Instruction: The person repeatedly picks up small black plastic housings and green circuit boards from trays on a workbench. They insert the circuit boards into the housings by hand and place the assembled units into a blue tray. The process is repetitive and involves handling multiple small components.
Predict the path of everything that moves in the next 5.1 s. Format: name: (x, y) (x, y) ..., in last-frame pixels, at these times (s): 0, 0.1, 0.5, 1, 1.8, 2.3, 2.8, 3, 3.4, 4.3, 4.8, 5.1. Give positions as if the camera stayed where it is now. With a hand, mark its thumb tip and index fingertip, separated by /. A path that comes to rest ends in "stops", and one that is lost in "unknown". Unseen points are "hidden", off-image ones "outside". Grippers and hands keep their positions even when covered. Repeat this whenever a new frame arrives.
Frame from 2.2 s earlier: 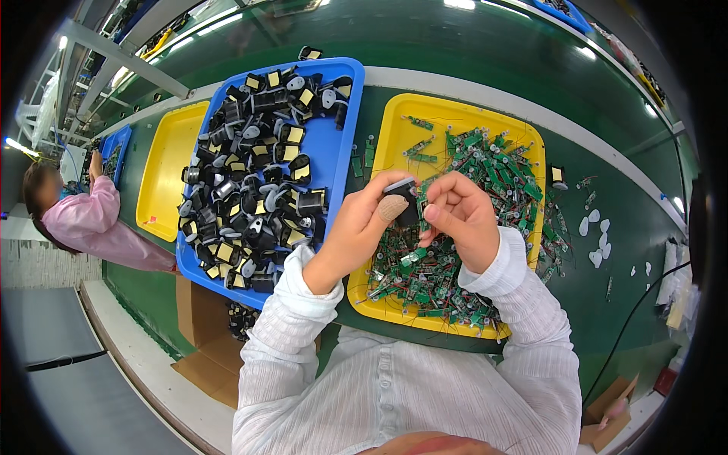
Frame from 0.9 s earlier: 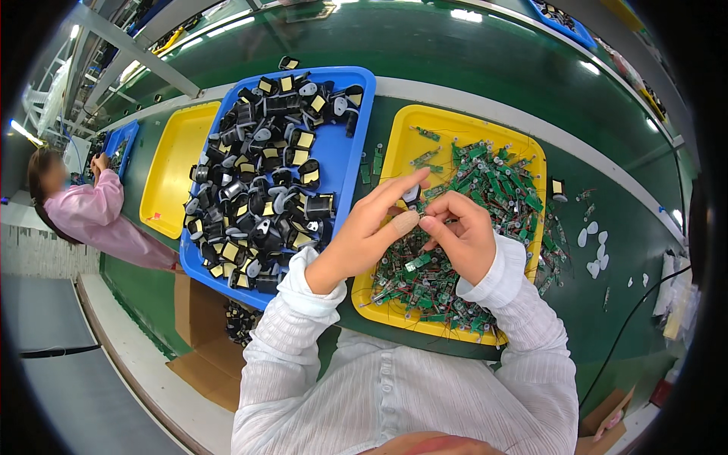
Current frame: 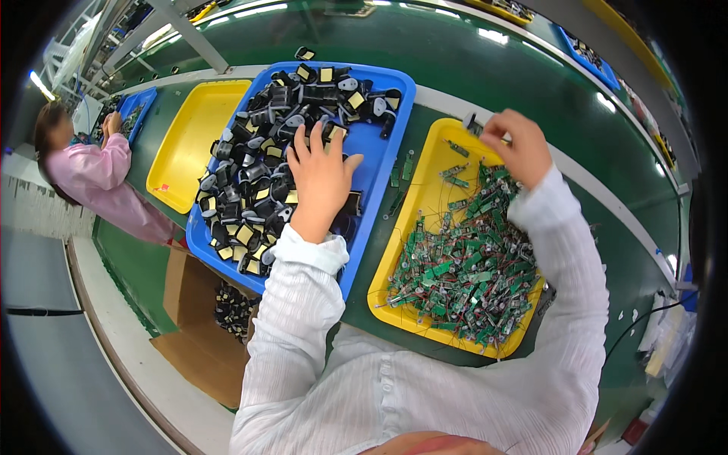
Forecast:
black plastic housing: (473, 124) (477, 95) (480, 94) (443, 78) stops
green circuit board: (482, 131) (485, 100) hidden hidden hidden hidden hidden hidden hidden hidden hidden hidden
black plastic housing: hidden hidden hidden (358, 118) (387, 164) (433, 176) (441, 188) (442, 189) (452, 200) stops
green circuit board: hidden hidden hidden hidden hidden (457, 187) (448, 215) (447, 214) (446, 216) hidden hidden hidden
left hand: (355, 156)/(338, 131) (353, 151)/(336, 132) (349, 139)/(331, 134) (368, 142)/(353, 129) (400, 165)/(393, 159) (430, 203)/(427, 180) (438, 218)/(434, 193) (437, 216)/(434, 194) (439, 219)/(441, 200) (441, 228)/(443, 208) stops
right hand: (484, 139)/(490, 136) (488, 109)/(494, 107) (494, 102)/(498, 98) (452, 151)/(452, 137) (459, 167)/(461, 158) (459, 208)/(460, 203) (455, 219)/(462, 217) (453, 221)/(461, 220) (446, 227)/(451, 221) (451, 230)/(453, 226) stops

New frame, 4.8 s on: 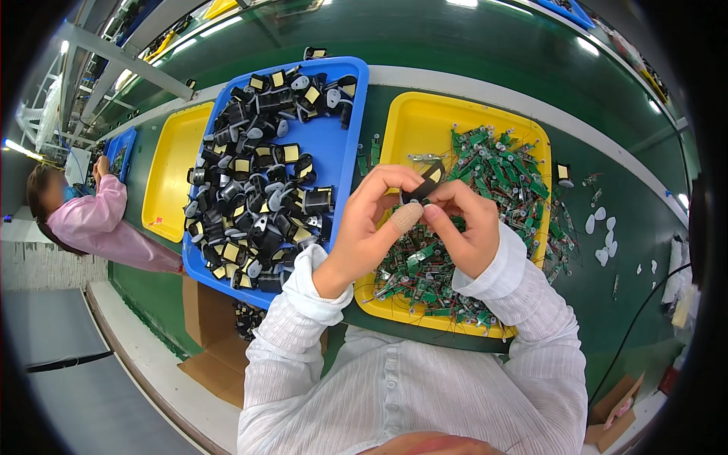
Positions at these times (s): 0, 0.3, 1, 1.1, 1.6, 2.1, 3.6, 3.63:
black plastic housing: (425, 183) (425, 184) (418, 184) (417, 183) (410, 200) (414, 200) (410, 215) (410, 215)
green circuit board: hidden hidden (421, 204) (418, 207) (431, 212) (423, 219) stops
left hand: (417, 215)/(417, 188) (412, 214)/(413, 190) (411, 210)/(410, 189) (410, 208)/(407, 187) (403, 220)/(411, 211) (407, 229)/(404, 191) (400, 212)/(405, 189) (400, 213)/(406, 189)
right hand: (427, 210)/(430, 206) (427, 211)/(430, 208) (425, 213)/(427, 205) (423, 214)/(424, 205) (429, 219)/(432, 204) (426, 233)/(426, 212) (426, 221)/(421, 215) (425, 222)/(420, 216)

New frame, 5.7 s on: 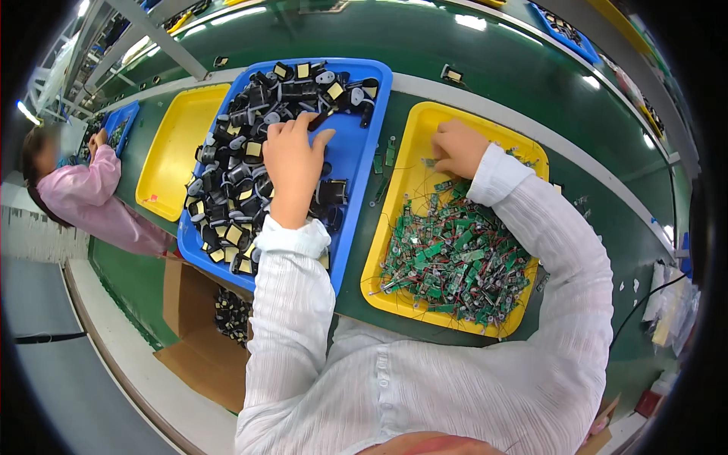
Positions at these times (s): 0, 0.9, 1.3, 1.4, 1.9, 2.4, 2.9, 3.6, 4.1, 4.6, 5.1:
black plastic housing: (315, 121) (473, 145) (500, 135) (497, 134) (490, 140) (498, 142) (489, 148) (492, 158) (481, 157) (478, 175) (492, 172)
green circuit board: (433, 163) (464, 191) (462, 197) (461, 200) (459, 204) (450, 204) (440, 192) (442, 199) (446, 190) (444, 193) (441, 193)
left hand: (331, 132)/(314, 125) (426, 200)/(418, 172) (430, 203)/(426, 175) (429, 201)/(424, 175) (424, 202)/(419, 174) (424, 200)/(420, 178) (418, 193)/(416, 176) (416, 195)/(419, 175) (408, 189)/(414, 163) (408, 187)/(417, 173) (419, 198)/(419, 175)
right hand: (444, 165)/(443, 154) (453, 198)/(462, 182) (450, 205)/(463, 191) (448, 207)/(462, 196) (443, 219)/(465, 206) (435, 221)/(454, 202) (442, 209)/(449, 188) (434, 213)/(442, 192) (439, 205)/(440, 187) (446, 202)/(440, 193) (445, 203)/(438, 195)

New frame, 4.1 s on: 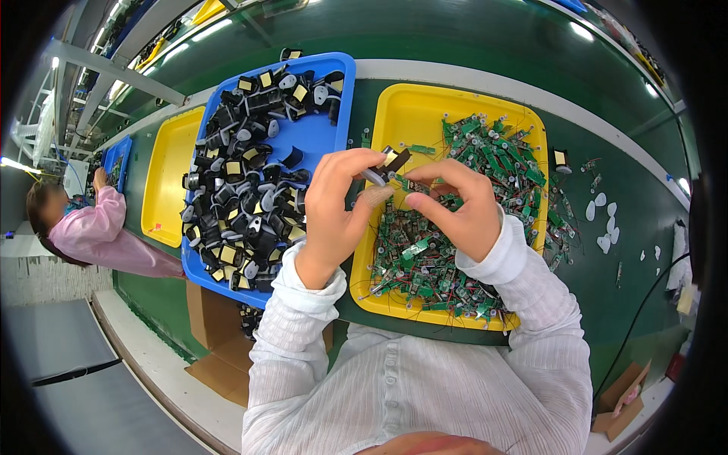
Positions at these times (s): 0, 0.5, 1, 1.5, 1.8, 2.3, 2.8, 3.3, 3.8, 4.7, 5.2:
black plastic housing: (389, 165) (383, 192) (391, 189) (395, 170) (377, 177) (426, 58) (414, 57) (395, 54) stops
green circuit board: (412, 185) (409, 189) (406, 190) (406, 185) (401, 185) (446, 62) hidden hidden hidden hidden hidden
black plastic housing: hidden hidden hidden hidden hidden hidden (283, 131) (321, 146) (379, 165) (382, 154) (386, 159)
green circuit board: (421, 149) (421, 149) (421, 149) (421, 149) (421, 149) (421, 149) (421, 149) (420, 142) (388, 167) (402, 181) (403, 188)
left hand: (379, 187)/(376, 160) (376, 186)/(386, 167) (390, 195)/(387, 171) (404, 200)/(401, 144) (397, 193)/(395, 145) (293, 163)/(273, 151) (292, 146)/(280, 138) (334, 159)/(329, 137) (389, 188)/(380, 161) (386, 187)/(379, 161) (390, 191)/(380, 168)
right hand: (413, 200)/(412, 179) (419, 197)/(412, 187) (418, 198)/(412, 188) (416, 199)/(416, 190) (410, 198)/(410, 186) (454, 70)/(453, 63) (435, 82)/(434, 73) (430, 137)/(432, 133) (400, 178)/(394, 157) (406, 196)/(407, 180) (409, 200)/(411, 187)

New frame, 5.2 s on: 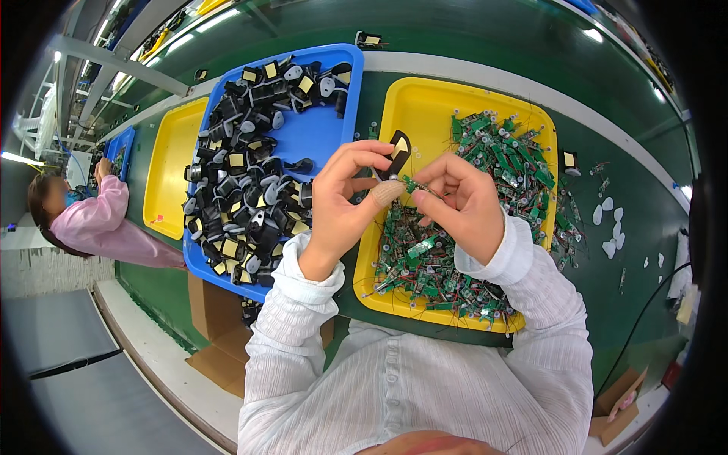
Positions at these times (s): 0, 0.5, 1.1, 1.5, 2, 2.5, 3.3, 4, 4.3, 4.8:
black plastic housing: (395, 155) (398, 158) (401, 161) (402, 160) (399, 167) (397, 162) (392, 165) (396, 188) stops
left hand: (397, 187)/(388, 164) (394, 186)/(388, 168) (402, 198)/(390, 172) (406, 201)/(392, 176) (397, 197)/(389, 177) (393, 190)/(395, 166) (394, 188)/(385, 158) (396, 187)/(390, 163) (401, 187)/(392, 162) (394, 185)/(393, 160)
right hand: (417, 198)/(419, 184) (414, 202)/(416, 185) (415, 193)/(414, 191) (416, 192)/(412, 191) (411, 200)/(408, 194) (417, 196)/(416, 186) (419, 196)/(416, 179) (429, 183)/(421, 174) (430, 181)/(423, 172) (420, 192)/(414, 188)

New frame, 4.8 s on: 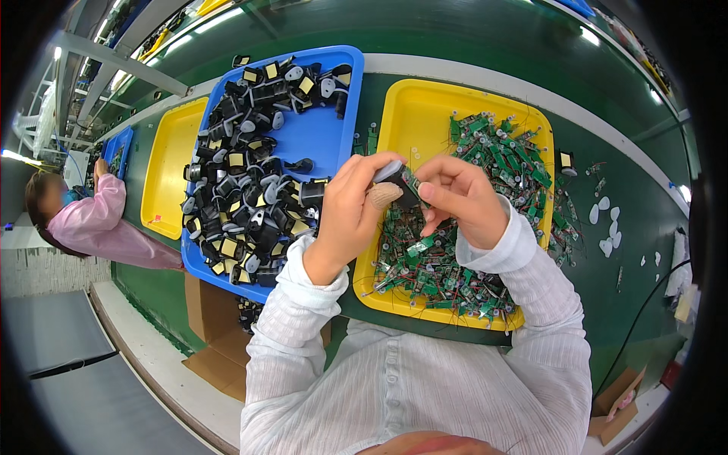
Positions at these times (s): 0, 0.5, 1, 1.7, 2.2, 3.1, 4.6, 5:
black plastic housing: (399, 184) (399, 167) (396, 66) (414, 50) stops
green circuit board: (414, 184) (409, 180) (426, 72) hidden hidden hidden hidden hidden
black plastic housing: hidden hidden hidden hidden (370, 143) (404, 182) (390, 150) (390, 153)
left hand: (395, 183)/(394, 159) (409, 190)/(406, 139) (322, 134)/(306, 117) (303, 124)/(290, 119) (380, 162)/(358, 140) (390, 175)/(405, 172) (402, 189)/(381, 166) (397, 187)/(382, 167)
right hand: (420, 191)/(414, 186) (415, 195)/(418, 190) (432, 82)/(433, 77) (446, 108)/(439, 95) (440, 166)/(430, 151) (436, 185)/(443, 179) (432, 173)/(436, 177) (425, 178)/(429, 180)

